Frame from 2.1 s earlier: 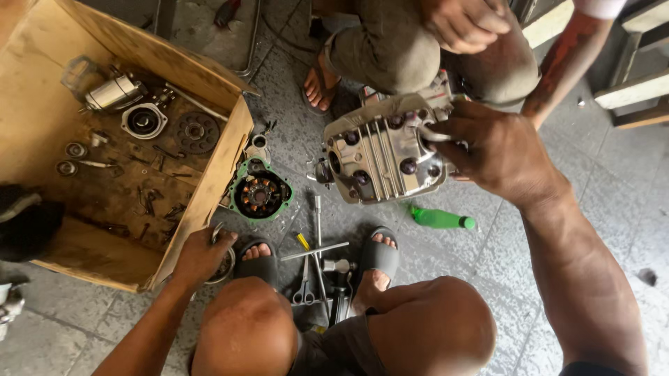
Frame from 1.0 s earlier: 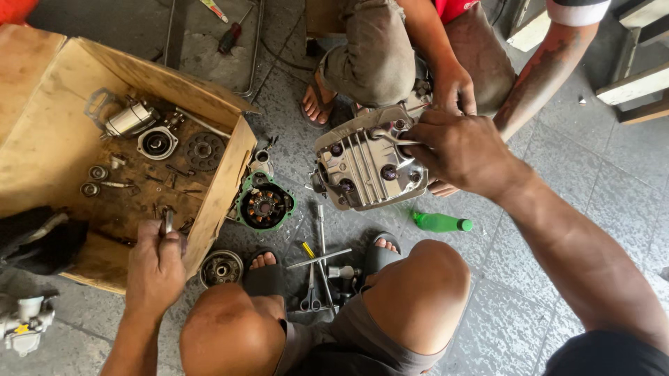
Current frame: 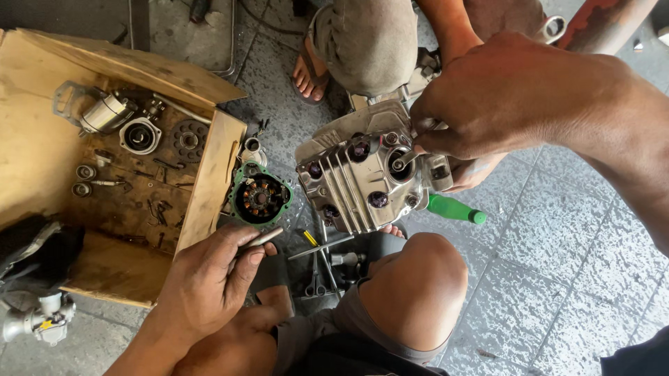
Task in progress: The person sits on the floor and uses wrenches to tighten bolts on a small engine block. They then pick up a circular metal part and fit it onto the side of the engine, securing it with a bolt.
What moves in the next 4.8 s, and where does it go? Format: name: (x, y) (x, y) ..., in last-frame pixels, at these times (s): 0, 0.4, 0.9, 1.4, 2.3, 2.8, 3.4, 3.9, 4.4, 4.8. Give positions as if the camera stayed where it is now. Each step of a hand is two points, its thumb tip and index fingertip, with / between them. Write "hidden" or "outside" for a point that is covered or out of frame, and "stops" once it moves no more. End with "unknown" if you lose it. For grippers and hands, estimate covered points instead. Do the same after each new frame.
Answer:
long silver combination wrench: (476, 98) (477, 106) (479, 112) (445, 145) (438, 151) (447, 148) (482, 116) (473, 107) stops
small slim metal wrench: (254, 243) (263, 245) (258, 252) (256, 253) (259, 236) (270, 231) (361, 191) (380, 174) stops
left hand: (261, 250)/(258, 233) (269, 253)/(264, 234) (270, 260)/(262, 240) (272, 263)/(261, 243) (258, 245)/(261, 233) (268, 245)/(266, 226) (359, 199)/(350, 191) (376, 182)/(370, 170) (377, 191)/(371, 183) (377, 194)/(389, 159)
right hand: (436, 141)/(457, 129) (429, 146)/(442, 121) (429, 154)/(439, 130) (418, 179)/(404, 157) (415, 156)/(414, 159) (415, 164)/(408, 157) (432, 151)/(442, 136) (421, 148)/(445, 135) (416, 147)/(429, 128) (418, 152)/(409, 117)

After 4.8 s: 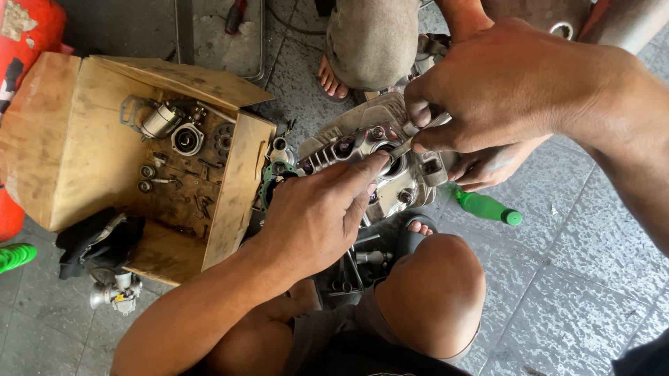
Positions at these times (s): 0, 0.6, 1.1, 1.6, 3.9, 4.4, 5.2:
long silver combination wrench: (470, 96) (484, 136) (477, 129) (474, 127) hidden hidden (458, 104)
small slim metal wrench: (373, 172) (377, 170) (373, 160) (372, 155) hidden hidden hidden
left hand: (367, 191)/(379, 155) (372, 182)/(381, 156) (369, 173)/(378, 150) (369, 164)/(376, 146) (377, 120)/(373, 110) (376, 121)/(371, 114) (373, 122)/(369, 114)
right hand: (411, 147)/(406, 111) (424, 153)/(436, 62) (420, 147)/(441, 45) (413, 147)/(442, 53) unknown

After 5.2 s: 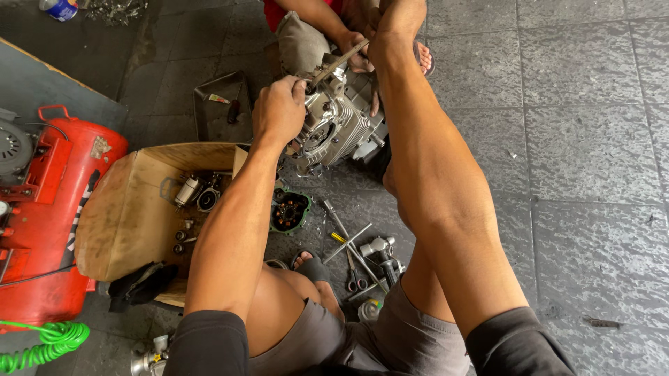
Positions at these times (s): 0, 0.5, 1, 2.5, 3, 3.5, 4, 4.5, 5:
long silver combination wrench: (345, 56) (348, 57) (347, 53) (353, 55) (340, 53) (335, 75) (375, 76) hidden hidden
small slim metal wrench: hidden hidden hidden (330, 263) (333, 263) (340, 254) stops
left hand: (302, 83)/(303, 87) (301, 81)/(301, 85) (312, 76)/(315, 81) (332, 216)/(328, 190) (332, 212)/(325, 217) (327, 202)/(321, 215) (331, 203)/(322, 218) (344, 220)/(342, 237) (339, 215)/(353, 214)
right hand: outside outside outside (352, 85)/(344, 87) (351, 81)/(347, 80) (357, 86)/(346, 82) (397, 85)/(386, 82) unknown

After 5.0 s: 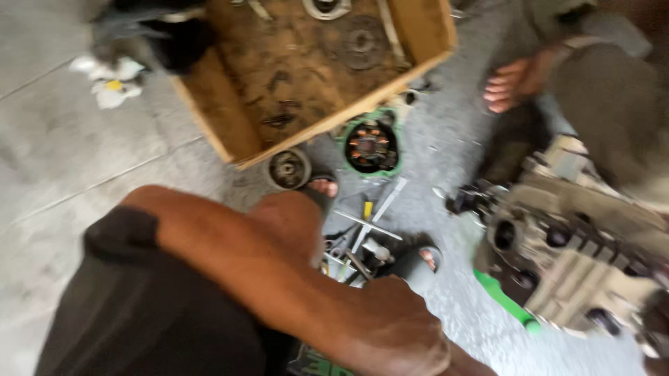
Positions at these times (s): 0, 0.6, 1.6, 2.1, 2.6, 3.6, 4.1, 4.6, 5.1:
small slim metal wrench: (363, 269) (349, 249) (354, 232) stops
left hand: (427, 364)/(430, 359) (346, 334)/(354, 314) (96, 267)/(123, 236) (38, 237)/(60, 222) (97, 180)/(110, 180) (349, 215)/(345, 211) (341, 246)/(339, 241) (350, 241)/(347, 232) (362, 222)/(356, 216)
right hand: (622, 290)/(622, 277) (449, 341)/(439, 334) (411, 249)/(417, 242) (410, 243)/(418, 235) (418, 250)/(426, 241) (426, 266)/(413, 269) (419, 266)/(409, 270) (431, 254)/(422, 264) (629, 320)/(647, 292)

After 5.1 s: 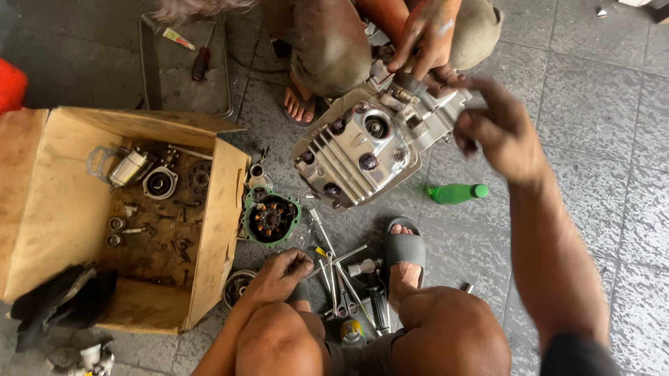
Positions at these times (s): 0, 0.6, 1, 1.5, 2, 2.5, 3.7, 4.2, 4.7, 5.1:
left hand: (311, 266)/(309, 267) (314, 252)/(312, 254) (311, 252)/(310, 254) (312, 250)/(310, 255) (313, 251)/(311, 255) (311, 253)/(308, 257) (314, 250)/(312, 253) (314, 251)/(312, 254) (323, 246)/(320, 250) (329, 242)/(325, 245)
right hand: (460, 128)/(450, 105) (426, 121)/(422, 120) (428, 131)/(427, 128) (428, 123)/(424, 131) (428, 129)/(432, 124) (435, 130)/(432, 115) (430, 125)/(425, 121) (436, 96)/(424, 92) (428, 102)/(410, 98) (410, 83)/(392, 73)

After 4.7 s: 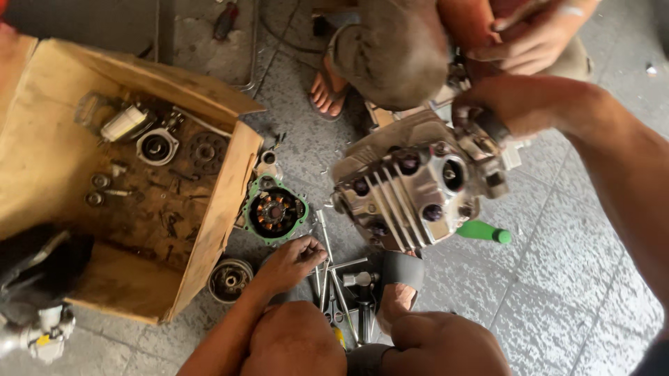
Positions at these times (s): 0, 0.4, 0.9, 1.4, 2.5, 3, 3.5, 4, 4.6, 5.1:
left hand: (326, 255)/(321, 257) (332, 251)/(326, 252) (327, 262)/(322, 261) (336, 271)/(331, 270) (271, 284)/(269, 277) (275, 275)/(274, 265) (282, 278)/(282, 266) (328, 262)/(324, 263) (240, 288)/(225, 290) (240, 293)/(230, 285)
right hand: (479, 135)/(458, 124) (462, 109)/(443, 90) (553, 92)/(547, 86) (565, 298)/(555, 287) (397, 224)/(391, 226) (379, 237)/(375, 237) (381, 243)/(380, 235) (400, 253)/(402, 253) (373, 274)/(375, 274) (365, 279)/(366, 277)

